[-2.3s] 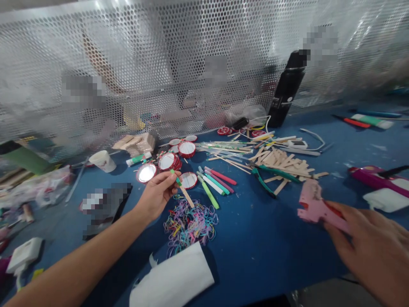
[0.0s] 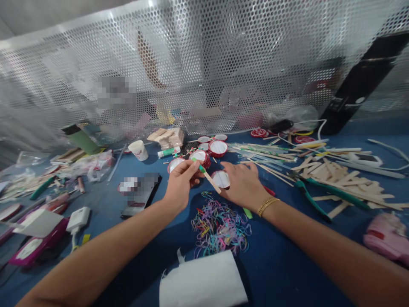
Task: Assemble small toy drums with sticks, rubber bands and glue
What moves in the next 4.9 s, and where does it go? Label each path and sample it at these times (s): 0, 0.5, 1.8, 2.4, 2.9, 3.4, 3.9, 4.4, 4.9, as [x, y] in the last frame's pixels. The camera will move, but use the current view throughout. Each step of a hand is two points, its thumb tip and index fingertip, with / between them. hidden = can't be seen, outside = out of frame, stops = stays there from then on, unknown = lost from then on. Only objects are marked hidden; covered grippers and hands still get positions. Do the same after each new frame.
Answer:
wooden stick with green wrapping: [208, 177] [211, 181] [213, 181] [214, 181] [215, 182] [216, 181] [227, 165] [247, 151] [245, 152]
red-rimmed white drum disc: [220, 180] [229, 192] [224, 199] [224, 199] [224, 198] [226, 197] [234, 188] [252, 171] [250, 174]
left hand: [202, 162]/[199, 167] [210, 167]/[206, 173] [214, 173]/[213, 179] [216, 174]/[213, 181] [216, 175]/[213, 181] [218, 175]/[217, 178] [192, 160]/[205, 157] [222, 183]/[214, 169] [231, 196]/[227, 190]
right hand: [218, 184]/[223, 165] [232, 205]/[234, 177] [227, 211]/[226, 190] [225, 210]/[227, 190] [227, 209]/[226, 192] [227, 208]/[228, 190] [234, 201]/[244, 176] [250, 183]/[262, 163] [249, 187]/[261, 164]

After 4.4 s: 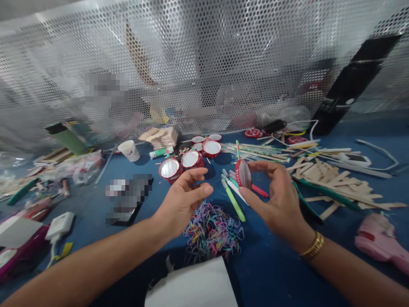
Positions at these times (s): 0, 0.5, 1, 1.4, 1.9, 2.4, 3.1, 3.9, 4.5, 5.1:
wooden stick with green wrapping: [238, 153] [237, 154] [236, 153] [228, 159] [220, 165] [214, 169] [208, 178] [210, 177] [225, 163] [222, 165]
red-rimmed white drum disc: [243, 174] [242, 177] [241, 178] [235, 185] [229, 190] [226, 193] [222, 199] [223, 197] [234, 184] [232, 186]
left hand: [212, 187]/[205, 172] [222, 200]/[218, 193] [220, 196]/[214, 183] [217, 191]/[211, 186] [213, 186]/[210, 186] [205, 177]/[204, 177] [209, 179]/[205, 180] [210, 181]/[205, 184] [197, 171]/[194, 180] [207, 179]/[207, 182]
right hand: [242, 186]/[254, 165] [240, 190]/[253, 166] [241, 192]/[253, 165] [235, 198]/[245, 170] [231, 202]/[240, 175] [229, 205]/[233, 182] [225, 210]/[225, 189] [228, 209]/[225, 187] [234, 194]/[240, 171] [232, 197]/[238, 173]

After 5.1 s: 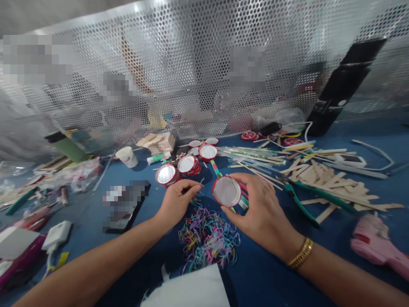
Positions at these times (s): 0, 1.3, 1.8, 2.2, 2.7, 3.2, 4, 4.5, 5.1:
wooden stick with green wrapping: [217, 171] [144, 153] [152, 157] [159, 161] stops
red-rimmed white drum disc: [227, 192] [140, 164] [153, 172] stops
left hand: [202, 185]/[203, 188] [141, 157]/[140, 159] [148, 144]/[163, 147] [202, 194]/[220, 198] [224, 226]/[223, 218] [221, 224]/[213, 231] [191, 187]/[207, 199] unknown
right hand: [227, 203]/[232, 178] [226, 209]/[230, 179] [227, 207]/[231, 178] [234, 206]/[228, 193] [230, 213]/[226, 198] [229, 215]/[224, 202] [231, 211]/[226, 197] [233, 209]/[228, 198] [234, 209]/[230, 197]

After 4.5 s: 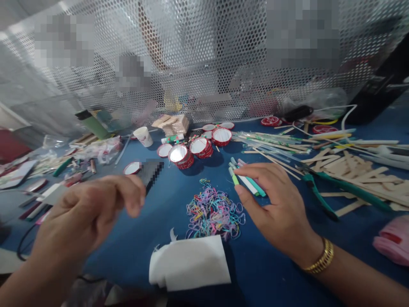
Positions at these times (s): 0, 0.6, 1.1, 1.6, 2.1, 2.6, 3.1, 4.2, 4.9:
right hand: [239, 186]/[236, 175] [240, 186]/[238, 174] [246, 179]/[240, 170] [241, 181]/[236, 172] [246, 176]/[243, 162] [250, 170]/[247, 159] [247, 180]/[243, 165] [266, 192]/[264, 191] [262, 184]/[263, 185]

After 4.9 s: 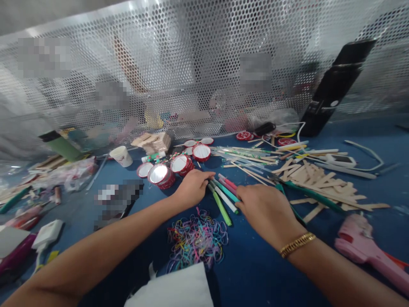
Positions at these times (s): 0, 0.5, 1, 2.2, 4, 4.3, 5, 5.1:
red-rimmed white drum disc: [207, 141] [207, 141] [207, 141] [207, 141] hidden [240, 153] [248, 150] [249, 150]
left hand: [206, 181]/[217, 174] [219, 215]/[220, 174] [219, 209]/[223, 175] [209, 208]/[213, 206] unknown
right hand: [243, 201]/[243, 202] [232, 219]/[236, 191] [235, 216]/[232, 190] [228, 209]/[232, 202] [220, 205]/[224, 198] [231, 186]/[233, 184] [252, 173]/[252, 176] [255, 167]/[253, 162]

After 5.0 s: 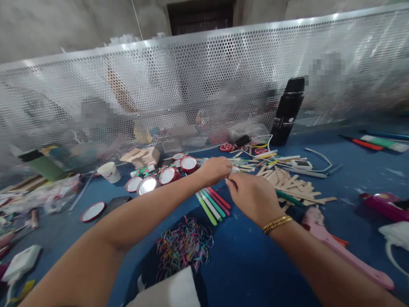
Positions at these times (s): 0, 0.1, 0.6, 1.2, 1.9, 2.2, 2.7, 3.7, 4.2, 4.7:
red-rimmed white drum disc: [226, 161] [226, 161] [195, 199] [187, 220] [164, 212] [166, 210] stops
pile of colorful rubber bands: [184, 246] [184, 246] [184, 246] [184, 246] [184, 246] [184, 246] [176, 254] [173, 241] [181, 240] [181, 240]
left hand: [228, 173]/[227, 176] [220, 171]/[220, 171] [189, 214]/[193, 202] [183, 217]/[185, 206] [170, 203]/[172, 204] [173, 204]/[173, 201] stops
right hand: [230, 181]/[232, 183] [231, 175]/[231, 171] [203, 203]/[203, 206] [194, 223]/[195, 227] [205, 207]/[206, 209] [205, 217]/[204, 220] [189, 261]/[174, 258] [189, 254]/[173, 263] [210, 249]/[208, 267] [188, 268]/[180, 253]

